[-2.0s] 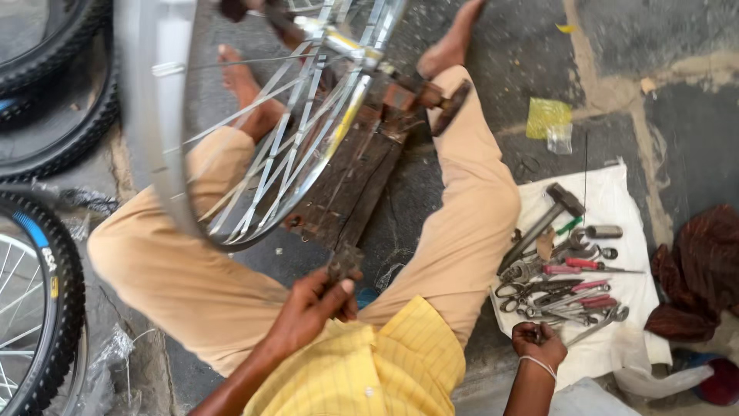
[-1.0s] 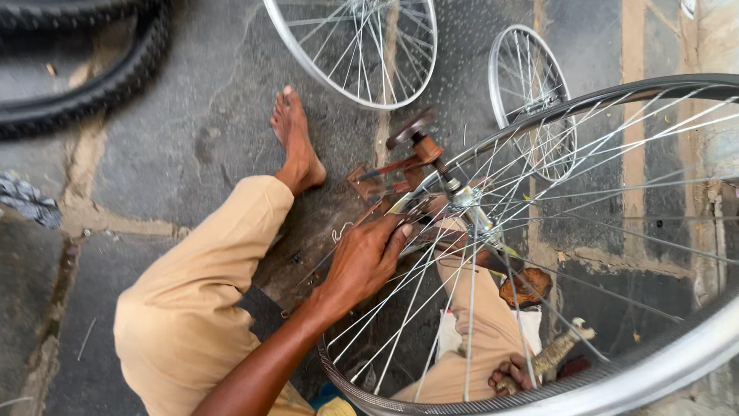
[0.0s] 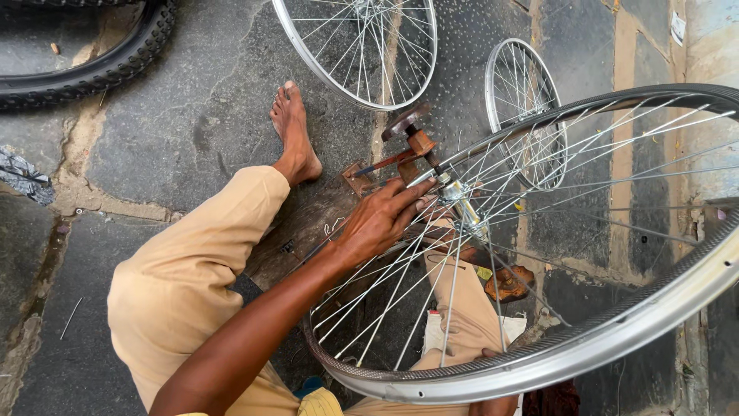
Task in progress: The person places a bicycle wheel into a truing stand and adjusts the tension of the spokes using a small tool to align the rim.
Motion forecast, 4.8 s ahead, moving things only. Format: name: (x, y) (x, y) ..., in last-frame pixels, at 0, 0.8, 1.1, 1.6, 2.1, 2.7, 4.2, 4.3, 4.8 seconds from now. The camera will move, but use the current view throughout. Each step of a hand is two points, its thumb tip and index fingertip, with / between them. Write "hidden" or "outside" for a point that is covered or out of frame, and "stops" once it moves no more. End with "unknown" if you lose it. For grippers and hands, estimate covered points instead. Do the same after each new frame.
long flat metal spanner: hidden (493, 322) (499, 249) (427, 244) (423, 269) (412, 242) (416, 269) (417, 269) (380, 272)
left hand: (419, 206)/(432, 180) (419, 179)/(419, 161) (414, 178)/(416, 160) (419, 182)/(417, 165) (410, 176)/(404, 164) (418, 160)/(398, 158) (413, 175)/(411, 163) (412, 174)/(408, 163) (412, 183)/(399, 177)
right hand: (497, 366)/(497, 352) (471, 308)/(466, 295) (470, 245)/(467, 234) (440, 244)/(451, 225) (424, 281)/(394, 278) (416, 243)/(400, 221) (433, 255)/(414, 240) (436, 255)/(415, 239) (391, 259)/(371, 271)

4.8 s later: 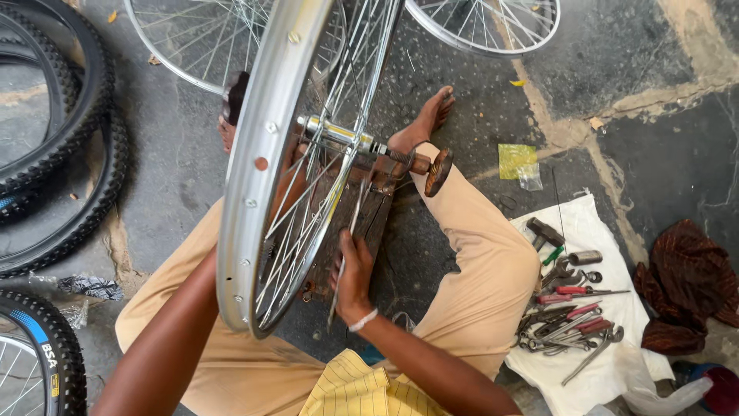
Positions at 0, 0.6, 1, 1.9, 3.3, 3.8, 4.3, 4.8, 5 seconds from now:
silver spoked bicycle wheel: (329, 132) (329, 132) (311, 141) (338, 134) (321, 128) (300, 127) (299, 136) stops
long flat metal spanner: (348, 248) (587, 315) hidden hidden hidden hidden hidden hidden (518, 351)
small ring-shaped spoke key: hidden hidden hidden hidden hidden hidden (494, 262) (521, 233) (421, 229)
left hand: (309, 160)/(303, 160) (223, 167)/(232, 182) (203, 96)/(245, 69) (290, 130)/(293, 89) (273, 113)/(289, 99) (286, 214)/(277, 192) (265, 315)/(259, 299) (241, 349)/(233, 336) (255, 312)/(255, 302)
right hand: (347, 233)/(342, 251) (578, 315)/(590, 331) (461, 208)/(479, 189) (394, 149)/(391, 133) (379, 276)/(377, 263) (481, 285)/(483, 278) (485, 276)/(487, 272) (504, 237)/(503, 238) (414, 231)/(423, 234)

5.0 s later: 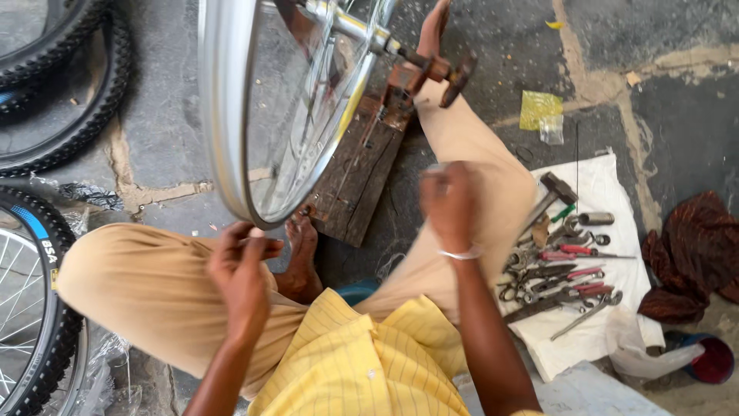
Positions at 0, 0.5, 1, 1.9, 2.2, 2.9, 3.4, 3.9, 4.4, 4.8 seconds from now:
silver spoked bicycle wheel: (318, 29) (321, 50) (321, 51) (318, 38) (307, 7) (320, 37) (316, 24) (328, 26) (337, 16) (340, 16)
small ring-shaped spoke key: (436, 173) hidden hidden hidden hidden hidden hidden (283, 161) (276, 120) (274, 129)
left hand: (261, 231)/(262, 222) (295, 239)/(289, 234) (291, 232)/(284, 223) (273, 238)/(257, 222) (197, 195)/(143, 150) (283, 234)/(272, 222) (255, 233)/(229, 215) (272, 212)/(250, 183) (270, 170)/(218, 108) (274, 170)/(209, 103)
right hand: (429, 175)/(438, 179) (332, 178)/(362, 196) (332, 182)/(360, 200) (334, 182)/(361, 200) (335, 182)/(361, 201) (334, 179)/(361, 199) (338, 184)/(364, 199) (278, 184)/(289, 141) (270, 149)/(286, 101) (274, 146)/(256, 101)

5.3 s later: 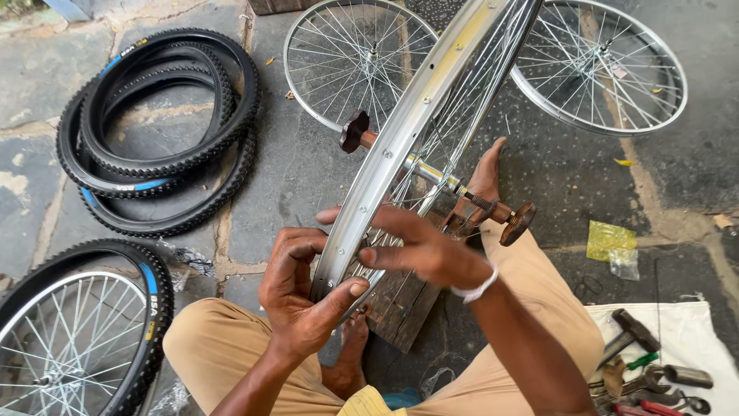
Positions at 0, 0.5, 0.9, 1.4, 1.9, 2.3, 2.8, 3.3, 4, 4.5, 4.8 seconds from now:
silver spoked bicycle wheel: (421, 168) (416, 172) (418, 179) (408, 177) (397, 184) (381, 178) (386, 189) (392, 182) (438, 189) (430, 193) (427, 188)
small ring-shaped spoke key: (365, 245) (369, 250) (373, 253) (377, 258) hidden hidden hidden hidden hidden hidden (388, 247)
left hand: (361, 283)/(332, 245) (365, 283)/(333, 231) (366, 275)/(334, 231) (371, 280)/(353, 221) (375, 269)/(354, 215) (367, 263)/(345, 229) (371, 274)/(356, 209) (373, 275)/(342, 247) (370, 280)/(342, 230) (375, 283)/(348, 231) (368, 289)/(338, 238)
right hand: (363, 259)/(333, 222) (363, 252)/(360, 230) (349, 256)/(362, 228) (369, 253)/(385, 219) (350, 280)/(381, 243) (368, 241)/(353, 217) (370, 273)/(397, 244) (364, 229)/(344, 191) (375, 257)/(366, 219) (350, 259)/(374, 227) (387, 258)/(396, 240)

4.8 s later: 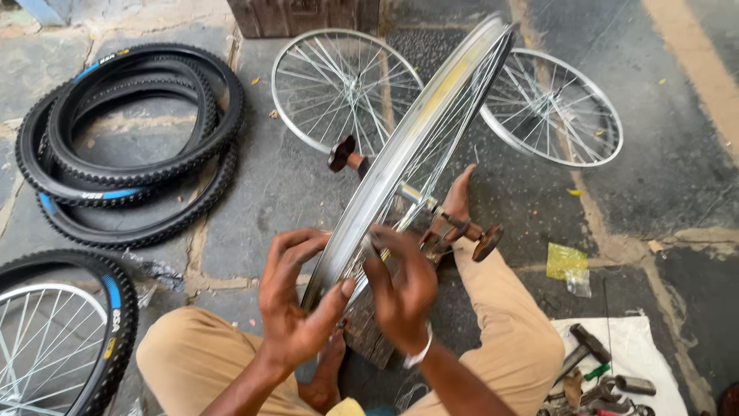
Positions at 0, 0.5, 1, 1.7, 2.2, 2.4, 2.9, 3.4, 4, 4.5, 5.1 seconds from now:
small ring-shaped spoke key: (371, 245) (370, 234) (371, 235) (374, 235) (381, 234) (382, 239) (397, 233) (381, 246) (365, 260) hidden hidden
left hand: (352, 278)/(328, 231) (362, 259)/(336, 214) (364, 262)/(345, 228) (361, 254)/(345, 211) (366, 258)/(346, 207) (365, 261)/(345, 219) (359, 298)/(315, 229) (364, 274)/(345, 234) (363, 272)/(352, 216) (361, 260)/(337, 218) (367, 267)/(347, 230)
right hand: (370, 254)/(377, 240) (364, 242)/(357, 196) (352, 239)/(350, 196) (365, 233)/(368, 204) (367, 235)/(367, 204) (347, 230)/(363, 209) (392, 249)/(409, 229) (363, 257)/(353, 213) (368, 253)/(379, 229) (352, 256)/(366, 236) (353, 247)/(352, 218)

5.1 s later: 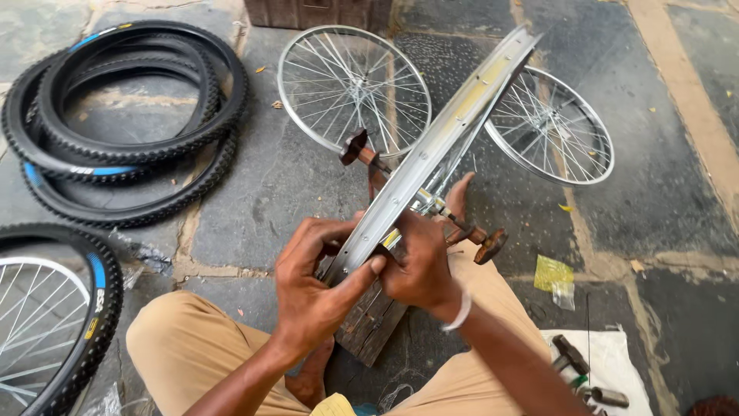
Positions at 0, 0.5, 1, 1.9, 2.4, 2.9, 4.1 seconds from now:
silver spoked bicycle wheel: (418, 194) (424, 195) (427, 176) (408, 189) stops
small ring-shaped spoke key: hidden (388, 250) (439, 248) hidden hidden hidden (347, 289)
left hand: (378, 261)/(360, 223) (386, 257)/(367, 208) (298, 268)/(318, 242) (333, 320)/(328, 320) (332, 299)/(312, 272) (330, 319)/(317, 299) (341, 296)/(313, 244)
right hand: (366, 241)/(367, 211) (377, 253)/(388, 224) (432, 267)/(429, 263) (374, 278)/(394, 302) (373, 282)/(392, 304) (373, 279)/(395, 302) (341, 286)/(338, 247)

